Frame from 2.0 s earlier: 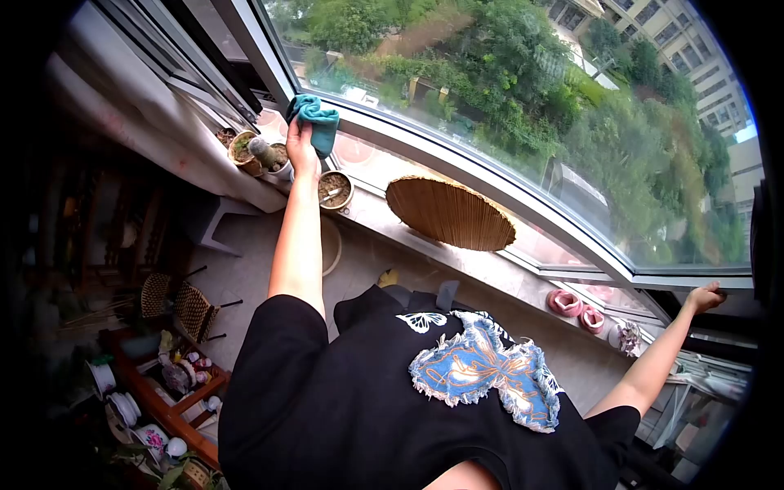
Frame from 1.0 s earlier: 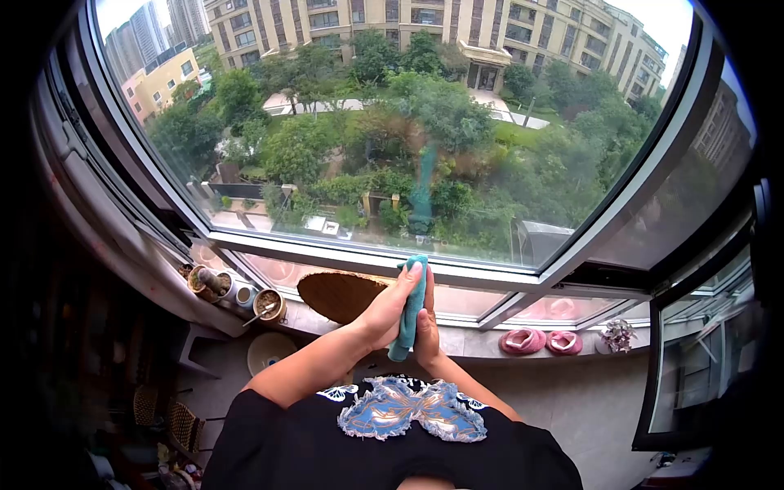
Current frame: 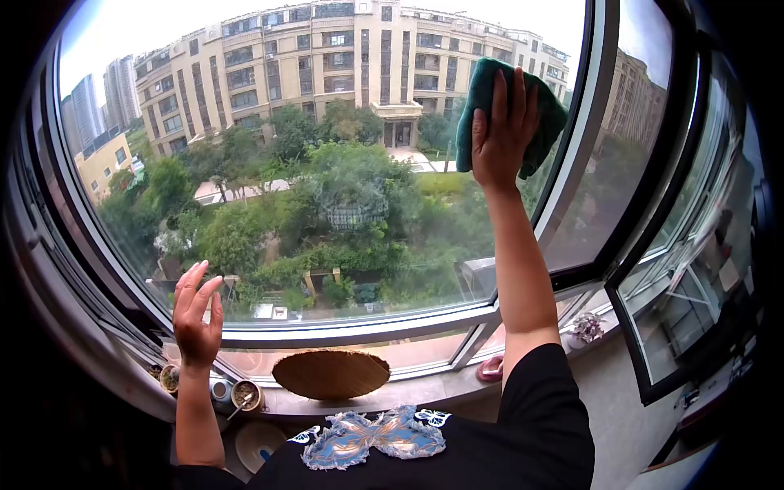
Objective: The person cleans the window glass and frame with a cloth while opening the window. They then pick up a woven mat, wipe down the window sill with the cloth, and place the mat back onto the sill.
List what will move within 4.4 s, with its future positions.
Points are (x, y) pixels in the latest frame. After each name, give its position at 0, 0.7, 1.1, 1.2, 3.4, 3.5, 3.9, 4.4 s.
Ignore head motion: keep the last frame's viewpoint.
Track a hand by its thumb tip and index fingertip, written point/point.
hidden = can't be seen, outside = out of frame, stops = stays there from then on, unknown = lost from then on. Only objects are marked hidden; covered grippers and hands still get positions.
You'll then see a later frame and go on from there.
teal cleaning cloth: (511, 116) (255, 62) (259, 1) outside hidden hidden hidden (202, 334)
left hand: (201, 302)/(204, 288) (70, 205)/(51, 191) (76, 203)/(65, 183) (73, 202)/(61, 183) unknown
right hand: (476, 112)/(495, 76) (177, 116)/(165, 92) (263, 3)/outside outside unknown

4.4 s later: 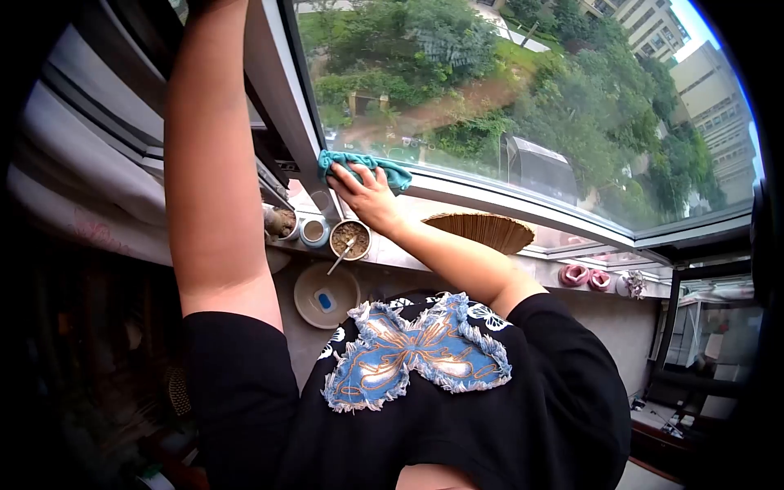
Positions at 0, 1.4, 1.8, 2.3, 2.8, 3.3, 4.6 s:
teal cleaning cloth: (365, 170) (623, 231) (625, 231) (579, 217) (597, 246) (670, 238) (732, 192)
right hand: (336, 196)/(322, 178) (625, 243)/(630, 230) (627, 239)/(629, 228) (578, 236)/(583, 215) (613, 241)/(605, 217) (682, 253)/(680, 227) (737, 199)/(741, 195)

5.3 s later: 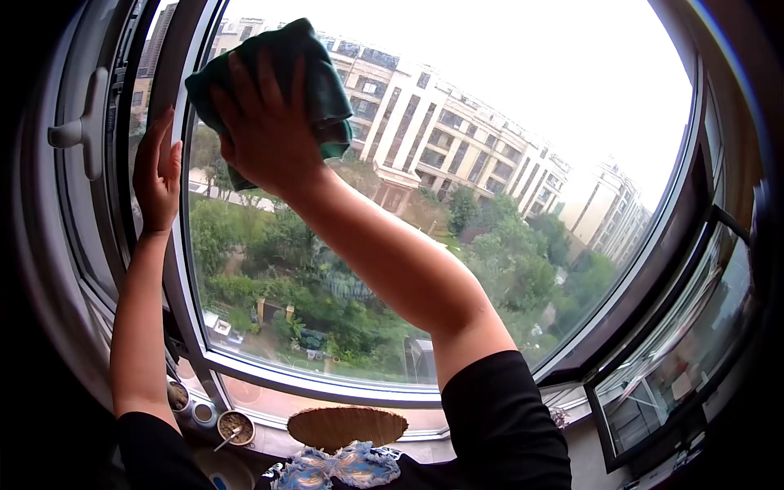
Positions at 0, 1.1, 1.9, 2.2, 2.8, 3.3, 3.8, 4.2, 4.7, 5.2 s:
teal cleaning cloth: (272, 100) (643, 229) outside (260, 55) (397, 84) (641, 223) (580, 320) (550, 185) (323, 123) (477, 291)
left hand: (175, 142)/(171, 114) (175, 139)/(180, 114) (175, 141)/(178, 117) (174, 141)/(172, 114) (176, 140)/(177, 114) (173, 139)/(174, 115) (169, 139)/(173, 116) (173, 138)/(179, 113) (172, 140)/(173, 112) (159, 133)/(160, 114)
right hand: (231, 133)/(228, 88) (643, 229)/(653, 221) outside (208, 77)/(211, 35) (347, 103)/(357, 52) (636, 219)/(650, 212) (579, 321)/(593, 317) (533, 143)/(577, 128) (277, 140)/(282, 115) (623, 217)/(639, 211)

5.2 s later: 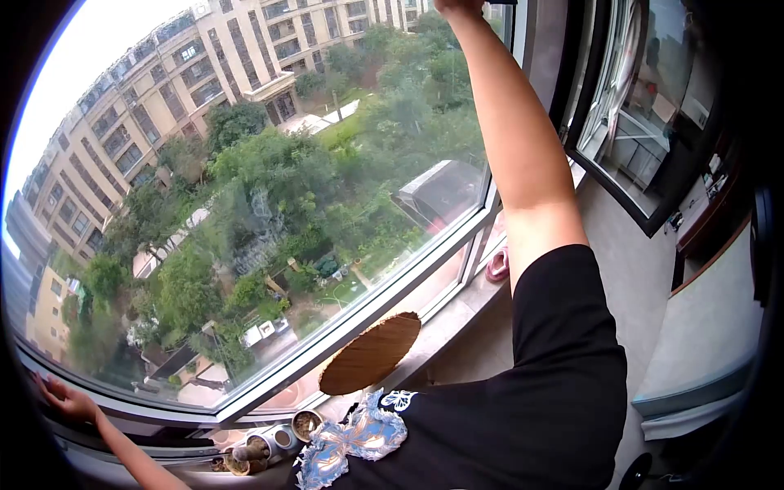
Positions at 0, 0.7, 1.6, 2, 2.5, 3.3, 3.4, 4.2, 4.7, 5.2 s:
teal cleaning cloth: (263, 205) (478, 173) (151, 363) (336, 95) (485, 162) (219, 358) (244, 328) (292, 246) (466, 74) (472, 201)
right hand: outside (479, 172)/(492, 166) (158, 386)/(133, 391) (307, 124)/(312, 54) (485, 165)/(498, 154) (225, 373)/(197, 383) (251, 350)/(220, 352) (261, 285)/(252, 250) (451, 37)/(477, 7) (471, 200)/(485, 192)

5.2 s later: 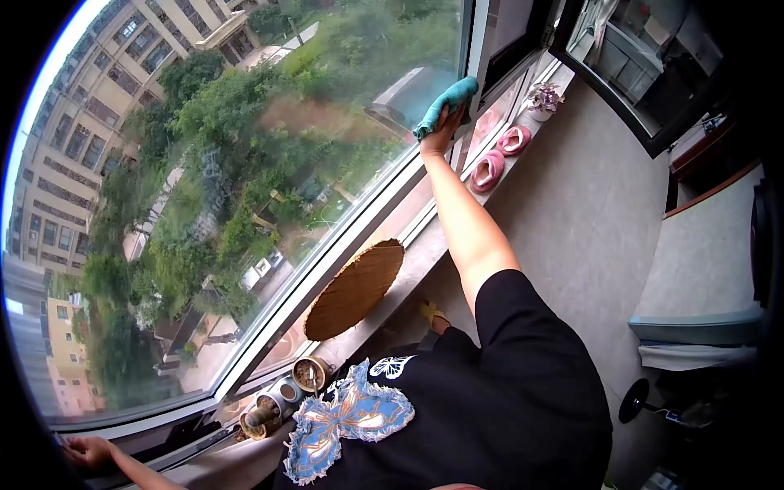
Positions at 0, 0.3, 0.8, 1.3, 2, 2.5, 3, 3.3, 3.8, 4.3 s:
teal cleaning cloth: (445, 107) (397, 159) (395, 223) (457, 137) (318, 286) (249, 356) (180, 429) (153, 460) hidden hidden
right hand: (443, 106)/(460, 95) (397, 158)/(416, 147) (424, 196)/(425, 176) (467, 146)/(458, 120) (317, 304)/(308, 288) unknown

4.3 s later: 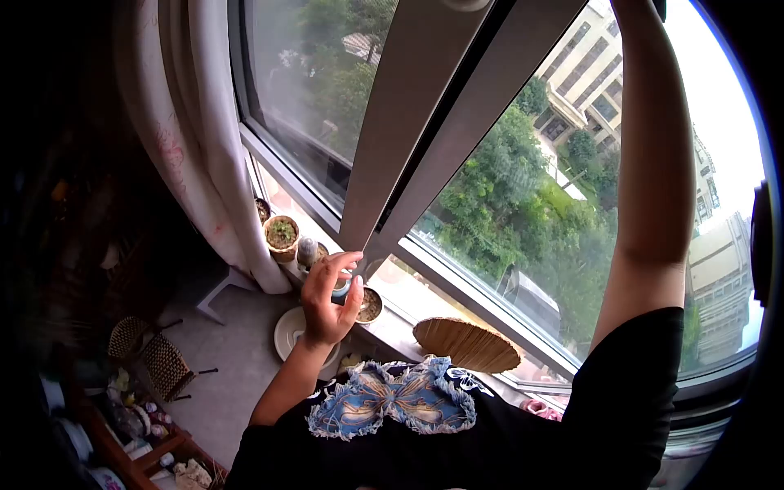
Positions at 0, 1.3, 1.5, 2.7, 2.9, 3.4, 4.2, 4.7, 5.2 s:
teal cleaning cloth: (659, 9) (443, 261) (478, 291) (595, 389) (577, 406) (558, 417) (592, 339) (754, 262) hidden
left hand: (359, 271)/(359, 249) (364, 332)/(370, 324) (383, 341)/(387, 334) (501, 409)/(505, 404) (503, 409)/(507, 404) (531, 411)/(536, 406) (599, 362)/(611, 305) unknown

